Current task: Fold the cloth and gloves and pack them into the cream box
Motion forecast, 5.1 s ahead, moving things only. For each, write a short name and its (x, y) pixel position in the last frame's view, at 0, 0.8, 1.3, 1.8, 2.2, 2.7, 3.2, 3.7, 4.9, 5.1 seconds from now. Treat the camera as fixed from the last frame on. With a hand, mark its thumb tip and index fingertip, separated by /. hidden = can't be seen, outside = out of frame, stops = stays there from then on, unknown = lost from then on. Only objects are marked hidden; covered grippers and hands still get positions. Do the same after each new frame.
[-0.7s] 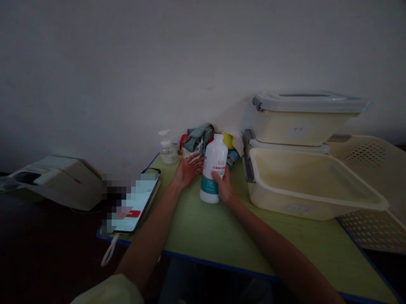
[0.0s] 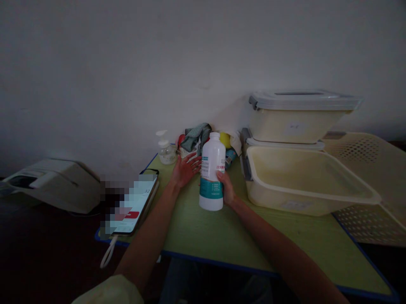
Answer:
left hand: (180, 151)/(195, 154) (200, 155)/(208, 157) (198, 156)/(204, 164) (198, 156)/(204, 163) (198, 156)/(202, 165) (198, 157)/(204, 162) stops
right hand: (217, 170)/(208, 164) (209, 169)/(214, 157) (209, 174)/(214, 156) (210, 177)/(215, 157) stops

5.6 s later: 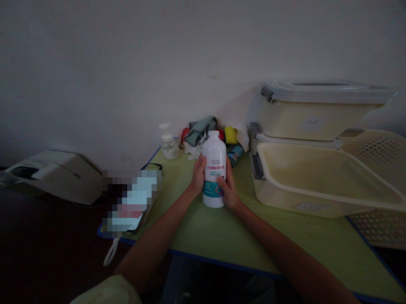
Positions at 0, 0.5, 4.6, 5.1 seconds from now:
white bottle with teal label: (214, 171) (210, 167) (189, 176) (190, 177)
right hand: (218, 175)/(222, 154) (205, 181)/(217, 153) (188, 201)/(197, 176) (188, 198)/(196, 185)

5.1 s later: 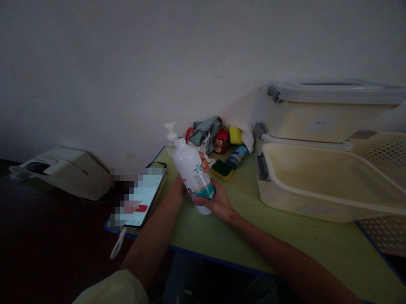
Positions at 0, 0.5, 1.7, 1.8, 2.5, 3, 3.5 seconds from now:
white bottle with teal label: (194, 177) (210, 164) (208, 165) (208, 165) (208, 165) (208, 165) (211, 160)
right hand: (192, 197)/(199, 185) (202, 183)/(215, 172) (201, 185)/(213, 172) (201, 185)/(214, 172) (200, 185)/(213, 173) (200, 185)/(213, 172) (203, 183)/(221, 162)

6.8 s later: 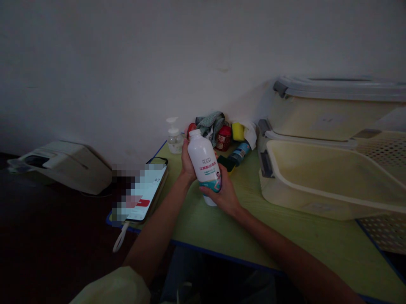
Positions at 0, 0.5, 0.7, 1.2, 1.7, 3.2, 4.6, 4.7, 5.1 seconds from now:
white bottle with teal label: (206, 167) (207, 167) (208, 166) (218, 162) (211, 162) (209, 160) (401, 87) (384, 103) (349, 134)
left hand: (184, 137)/(206, 145) (185, 135)/(209, 143) (186, 136)/(205, 140) (202, 168)/(205, 165) (220, 181)/(203, 165) (219, 182)/(198, 163) (403, 185)/(373, 114) (374, 190)/(365, 133) (326, 208)/(318, 199)
right hand: (200, 187)/(212, 163) (201, 185)/(213, 163) (201, 184)/(214, 163) (214, 171)/(221, 161) (222, 172)/(218, 166) (213, 127)/(216, 120) (359, 118)/(397, 84) (355, 128)/(386, 91) (346, 156)/(352, 123)

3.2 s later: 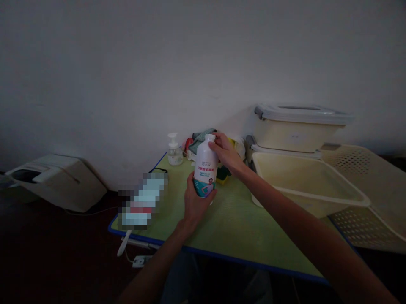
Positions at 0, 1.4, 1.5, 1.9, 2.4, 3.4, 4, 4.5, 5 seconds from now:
white bottle with teal label: (206, 168) (335, 117) (330, 126) (316, 145) (296, 168) (288, 185) (287, 188) stops
open cream plastic box: (303, 184) (303, 184) (303, 184) (300, 186) (308, 191) stops
left hand: (214, 188)/(196, 171) (337, 181)/(314, 134) (324, 186)/(313, 146) (300, 206)/(294, 199) (300, 206)/(287, 204) (305, 197)/(290, 204) (305, 196)/(290, 204) (305, 198)/(290, 204) (305, 201)/(290, 203)
right hand: (209, 141)/(211, 136) (305, 136)/(323, 116) (305, 143)/(320, 120) (306, 163)/(307, 139) (299, 186)/(287, 163) (292, 199)/(282, 182) (295, 205)/(279, 184) stops

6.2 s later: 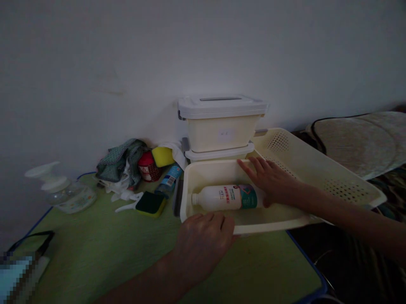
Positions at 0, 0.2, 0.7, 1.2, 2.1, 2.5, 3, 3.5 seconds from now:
open cream plastic box: (242, 199) (243, 199) (242, 199) (242, 199) (242, 198) (243, 198) (240, 204) (228, 236)
left hand: (232, 225)/(225, 230) (233, 224)/(225, 230) (234, 223)/(224, 230) (234, 224)/(224, 231) (234, 225)/(224, 230) (235, 226)/(225, 229) (243, 243)/(233, 215) (145, 211)/(149, 206)
right hand: (266, 201)/(239, 160) (266, 200)/(239, 160) (263, 195)/(237, 159) (265, 195)/(237, 159) (266, 194)/(237, 160) (264, 193)/(236, 159) (261, 195)/(236, 159) (179, 209)/(191, 210)

